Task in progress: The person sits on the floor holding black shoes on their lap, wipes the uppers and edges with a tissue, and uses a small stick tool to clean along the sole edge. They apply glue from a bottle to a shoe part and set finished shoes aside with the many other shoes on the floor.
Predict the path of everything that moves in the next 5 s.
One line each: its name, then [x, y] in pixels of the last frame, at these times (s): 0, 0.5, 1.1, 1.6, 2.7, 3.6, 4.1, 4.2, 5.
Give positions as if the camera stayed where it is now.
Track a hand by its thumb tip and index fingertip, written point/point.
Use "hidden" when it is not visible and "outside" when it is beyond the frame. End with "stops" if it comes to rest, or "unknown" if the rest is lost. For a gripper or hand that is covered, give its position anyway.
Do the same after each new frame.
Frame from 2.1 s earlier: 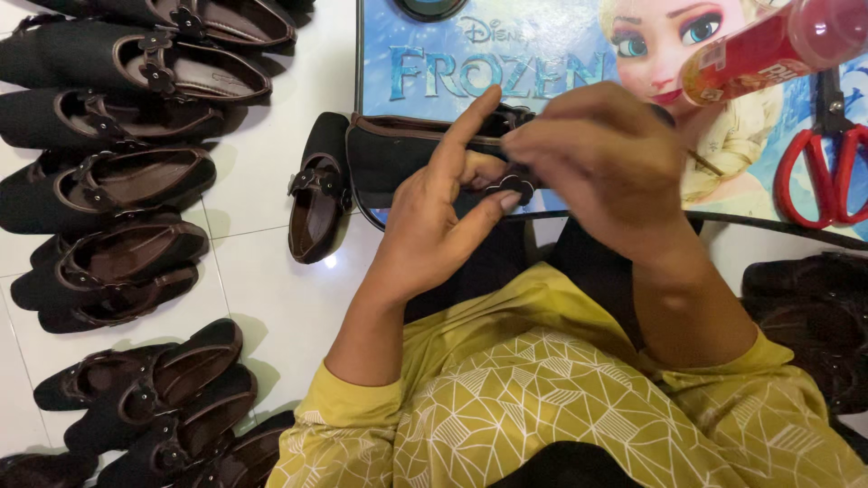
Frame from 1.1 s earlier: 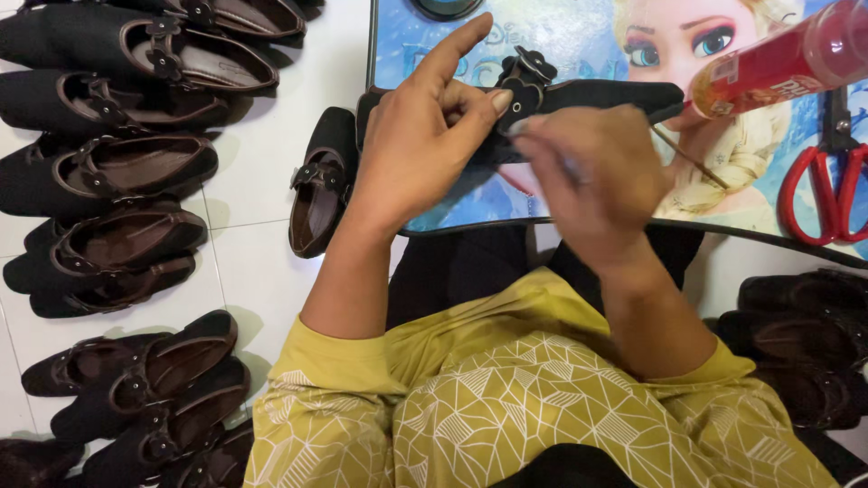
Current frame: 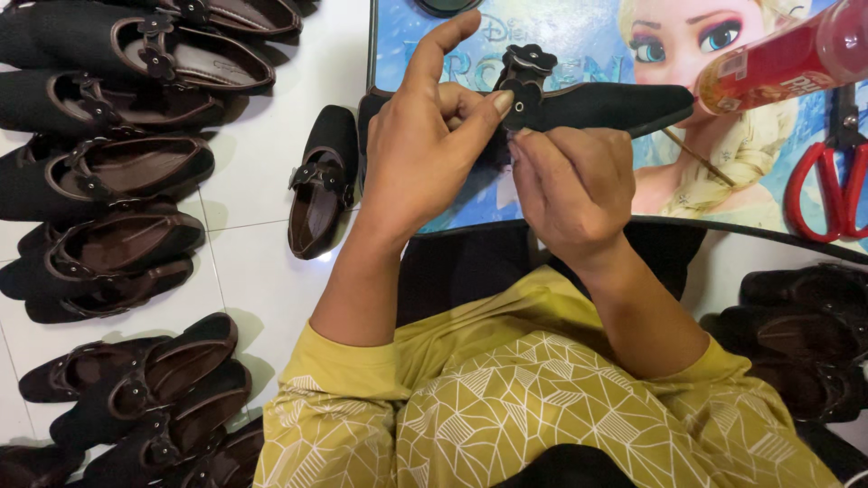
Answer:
black shoe with flower strap: [532, 114] [529, 116] [523, 113] [525, 115] [527, 119] [512, 140] [509, 136] [507, 135] [505, 127]
white tissue: [515, 144] [509, 135] [544, 159] [561, 158] [528, 162] [564, 160] [603, 177] [570, 163] [605, 144]
thin wooden stick tool: [697, 156] [697, 156] [697, 156] [697, 156] [697, 156] [697, 156] [697, 156] [697, 156] [719, 166]
left hand: [509, 104]/[466, 17] [506, 107]/[469, 21] [500, 99]/[460, 15] [519, 112]/[470, 14] [514, 116]/[469, 22] [425, 102]/[424, 148] [398, 107]/[423, 146] [398, 108]/[422, 146] [403, 101]/[400, 153]
right hand: [513, 141]/[517, 132] [511, 141]/[514, 132] [560, 113]/[568, 115] [541, 127]/[548, 123] [538, 162]/[540, 154] [606, 117]/[612, 122] [628, 103]/[642, 107] [567, 132]/[581, 133] [638, 133]/[636, 112]

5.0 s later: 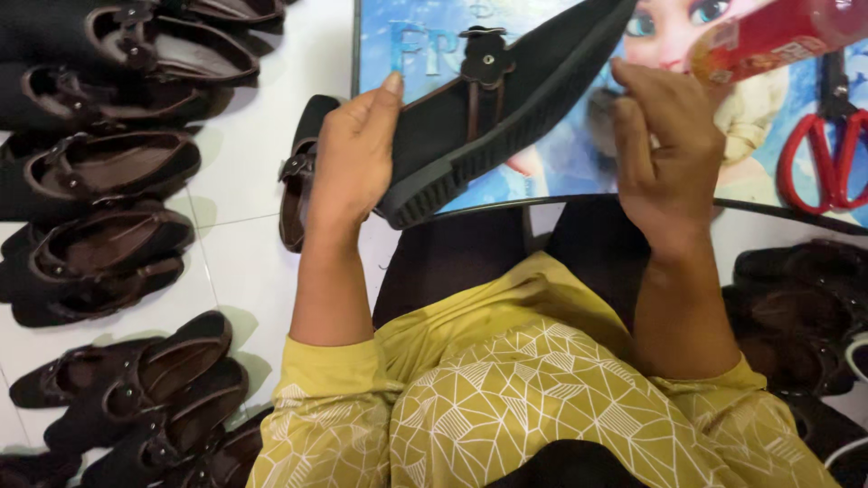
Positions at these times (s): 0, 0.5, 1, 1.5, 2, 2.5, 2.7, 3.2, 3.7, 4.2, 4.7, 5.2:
black shoe with flower strap: [499, 106] [482, 114] [481, 131] stops
white tissue: [602, 119] [626, 123] hidden hidden hidden hidden hidden hidden hidden hidden hidden hidden
thin wooden stick tool: [720, 138] [731, 142] [486, 122] [488, 134] [490, 135] [487, 134] [483, 135] [482, 131] [481, 136] [493, 127] [482, 140] [488, 137]
left hand: [394, 80]/[392, 136] [346, 79]/[389, 123] [371, 63]/[411, 128] [366, 69]/[411, 131] [371, 76]/[404, 136] [373, 78]/[404, 132] [374, 76]/[405, 129] [376, 79]/[407, 130] [377, 79]/[408, 126] [376, 78]/[408, 128] [376, 82]/[409, 133] [377, 80]/[406, 136]
right hand: [637, 106]/[634, 84] [703, 126]/[713, 120] [536, 121]/[527, 114] [535, 131]/[525, 125] [535, 139]/[524, 124] [527, 133]/[524, 121] [522, 133]/[520, 123] [528, 129]/[524, 122] [525, 134]/[518, 119] [535, 121]/[529, 107] [529, 140]/[518, 126] [533, 135]/[522, 119]

